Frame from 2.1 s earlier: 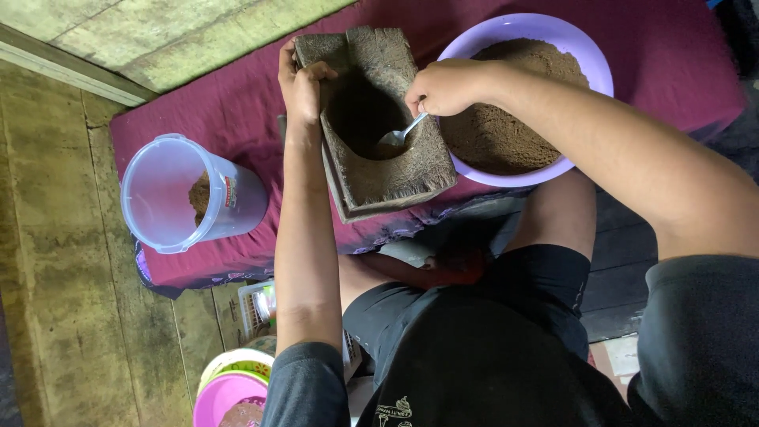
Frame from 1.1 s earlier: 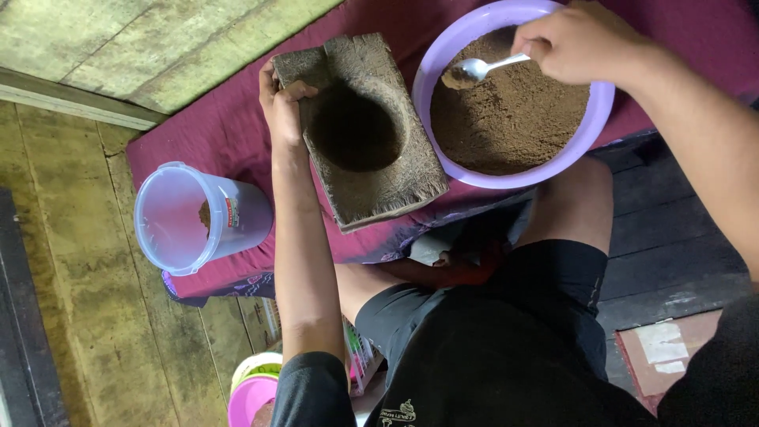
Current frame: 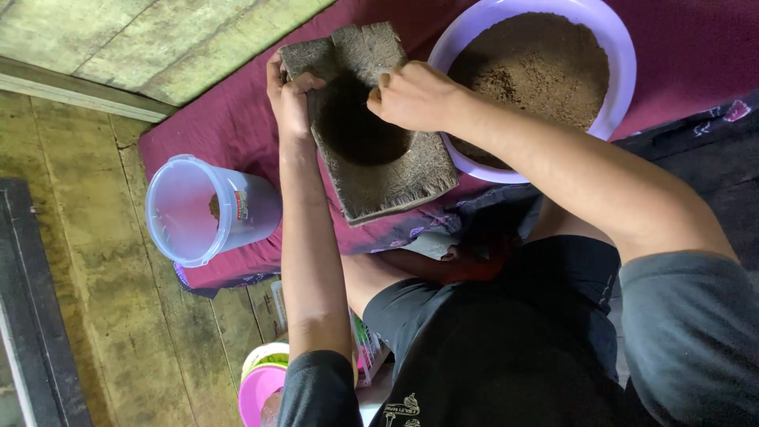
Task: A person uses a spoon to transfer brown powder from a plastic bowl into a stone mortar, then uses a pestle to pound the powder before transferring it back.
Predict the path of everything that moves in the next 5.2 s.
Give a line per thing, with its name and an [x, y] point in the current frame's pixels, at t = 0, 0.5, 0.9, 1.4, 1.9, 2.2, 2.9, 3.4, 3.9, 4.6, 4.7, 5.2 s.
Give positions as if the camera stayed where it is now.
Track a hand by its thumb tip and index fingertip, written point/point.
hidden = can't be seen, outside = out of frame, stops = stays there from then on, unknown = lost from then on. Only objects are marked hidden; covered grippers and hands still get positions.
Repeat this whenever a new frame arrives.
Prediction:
metal spoon: [417, 88] [361, 112] [377, 107] [377, 120] [366, 127] [365, 128] [367, 125] [374, 114] [391, 132] [356, 104] [353, 102] [383, 123]
left hand: [309, 85]/[293, 48] [307, 85]/[292, 47] [310, 87]/[294, 50] [306, 87]/[285, 51] [300, 93]/[284, 63] [302, 97]/[282, 64] [308, 96]/[280, 58] [311, 102]/[291, 66] [314, 96]/[288, 53] [316, 97]/[274, 52] [314, 98]/[271, 53] [315, 98]/[283, 64]
right hand: [395, 92]/[387, 88] [398, 107]/[388, 98] [414, 102]/[397, 92] [418, 128]/[396, 107] [405, 134]/[387, 114] [403, 136]/[389, 118] [403, 130]/[391, 114] [403, 122]/[393, 104] [423, 120]/[414, 120] [391, 88]/[371, 86] [388, 88]/[364, 87] [416, 121]/[392, 111]

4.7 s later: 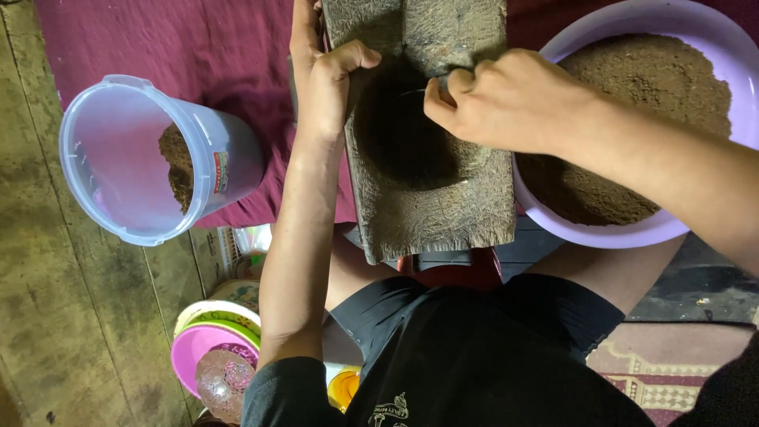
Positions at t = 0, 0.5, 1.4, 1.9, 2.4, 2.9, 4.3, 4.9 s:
metal spoon: [416, 91] [437, 122] [427, 177] [490, 160] [602, 155] [550, 170] hidden [454, 139]
rectangular stone mortar: [425, 123] [418, 132] [421, 134] [418, 135] [402, 131] [398, 131] [425, 142] [427, 140]
left hand: [361, 64]/outside [361, 64]/outside [366, 73]/[352, 18] [364, 69]/[352, 20] [346, 80]/[341, 19] [344, 81]/[337, 23] [365, 73]/[360, 48] [365, 68]/[378, 59]
right hand: [471, 90]/[439, 77] [482, 138]/[453, 109] [463, 175]/[455, 175] [543, 162]/[527, 166] [637, 173]/[622, 166] [590, 189]/[562, 165] [464, 106]/[426, 105] [502, 144]/[481, 117]

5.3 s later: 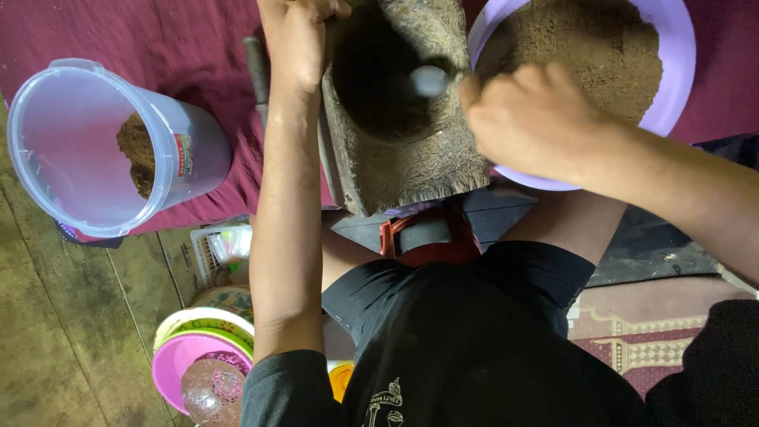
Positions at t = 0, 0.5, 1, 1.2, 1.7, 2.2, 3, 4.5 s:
metal spoon: [446, 81] [393, 47] [409, 59] [414, 85] [416, 125] [429, 127] [566, 107] [428, 98]
left hand: [324, 6]/outside [333, 6]/outside [332, 9]/outside [329, 8]/outside [336, 11]/outside [335, 23]/outside [324, 26]/outside [337, 13]/outside
right hand: [491, 104]/[471, 71] [443, 49]/[426, 32] [453, 70]/[431, 45] [458, 97]/[435, 77] [457, 122]/[463, 149] [474, 123]/[456, 125] [604, 131]/[585, 115] [476, 90]/[442, 88]

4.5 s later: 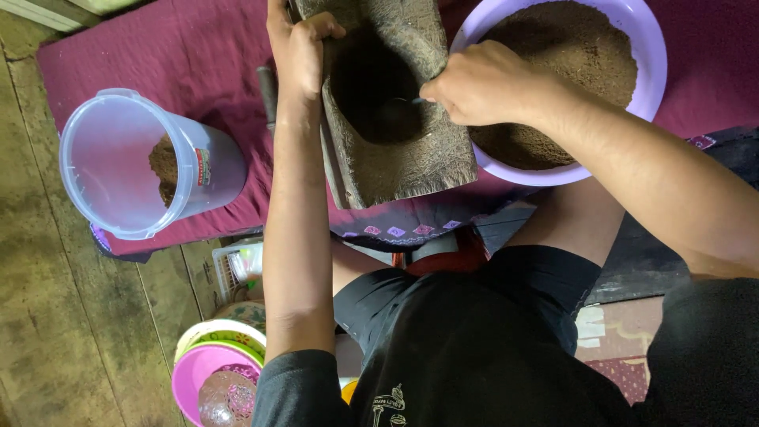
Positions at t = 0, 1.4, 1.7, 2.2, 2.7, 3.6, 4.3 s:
metal spoon: [414, 101] [540, 51] [559, 61] [431, 50] [424, 79] [413, 122] [487, 84]
rectangular stone mortar: [388, 85] [374, 89] [371, 88] [371, 89] [376, 84] [375, 86] [374, 93]
left hand: [329, 32]/outside [322, 32]/outside stops
right hand: [457, 90]/[427, 92] [589, 50]/[572, 47] [604, 69]/[584, 62] [497, 48]/[462, 33] [420, 63]/[386, 76] [445, 109]/[431, 113] [537, 83]/[519, 83]

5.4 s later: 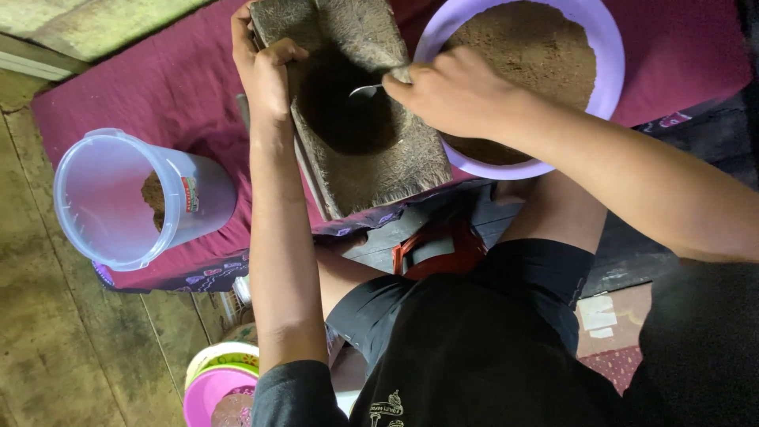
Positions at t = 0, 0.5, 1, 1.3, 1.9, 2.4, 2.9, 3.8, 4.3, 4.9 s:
metal spoon: [371, 87] [382, 108] [393, 126] [409, 118] [521, 51] [343, 82] [362, 104] [394, 110] [538, 74] [547, 112]
rectangular stone mortar: [351, 100] [345, 95] [345, 97] [344, 102] [342, 99] [345, 94] [344, 95] [343, 97] [328, 98] [296, 123]
left hand: [290, 54]/[264, 6] [291, 51]/outside [290, 51]/outside [287, 53]/[260, 3] [285, 57]/[258, 4] [287, 56]/[262, 2] [287, 56]/[259, 3] [280, 51]/outside [259, 57]/[235, 3] [237, 64]/[193, 33]
right hand: [417, 87]/[392, 67] [427, 96]/[401, 98] [421, 113]/[411, 115] [449, 102]/[434, 101] [569, 69]/[548, 43] [382, 71]/[356, 62] [403, 87]/[380, 95] [438, 96]/[423, 100] [570, 100]/[562, 83] [560, 113]/[571, 119]

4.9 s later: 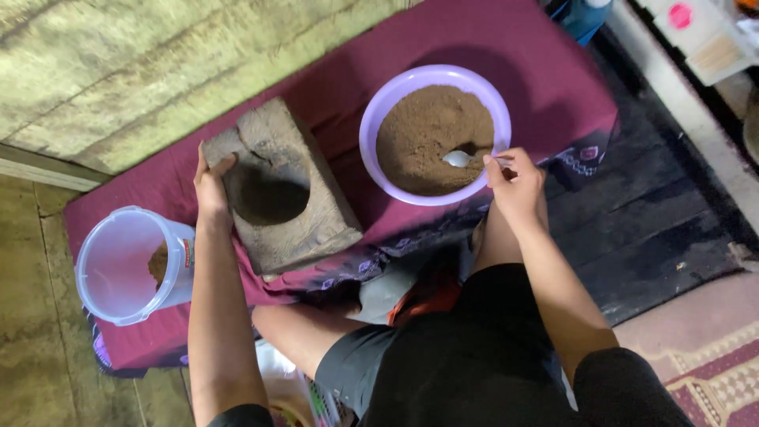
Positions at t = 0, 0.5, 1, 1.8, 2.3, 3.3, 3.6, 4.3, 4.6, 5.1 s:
metal spoon: [473, 159] [464, 146] [467, 143] [491, 221] [500, 272] [495, 301] [501, 281] [503, 246] [497, 309] [494, 250]
rectangular stone mortar: [280, 190] [280, 182] [279, 256] stops
purple plastic bowl of brown powder: [435, 135] [435, 135] [430, 132] [441, 200] [450, 238] [464, 264] [464, 263] [463, 266] [461, 267] [456, 272]
left hand: [236, 152]/[207, 137] [242, 157]/[212, 143] [319, 202]/[308, 189] [436, 253]/[415, 238] [433, 314]/[428, 296] [434, 332]/[432, 326] [428, 328]/[434, 329] [435, 335]/[435, 335] [436, 334]/[433, 333] [432, 334]/[430, 330]
right hand: [483, 158]/[492, 162] [479, 140]/[496, 139] [478, 132]/[482, 132] [507, 215]/[513, 217] [519, 276]/[526, 276] [520, 311]/[518, 293] [555, 292]/[511, 284] [544, 274]/[509, 252] [550, 326]/[509, 307] [532, 271]/[500, 255]

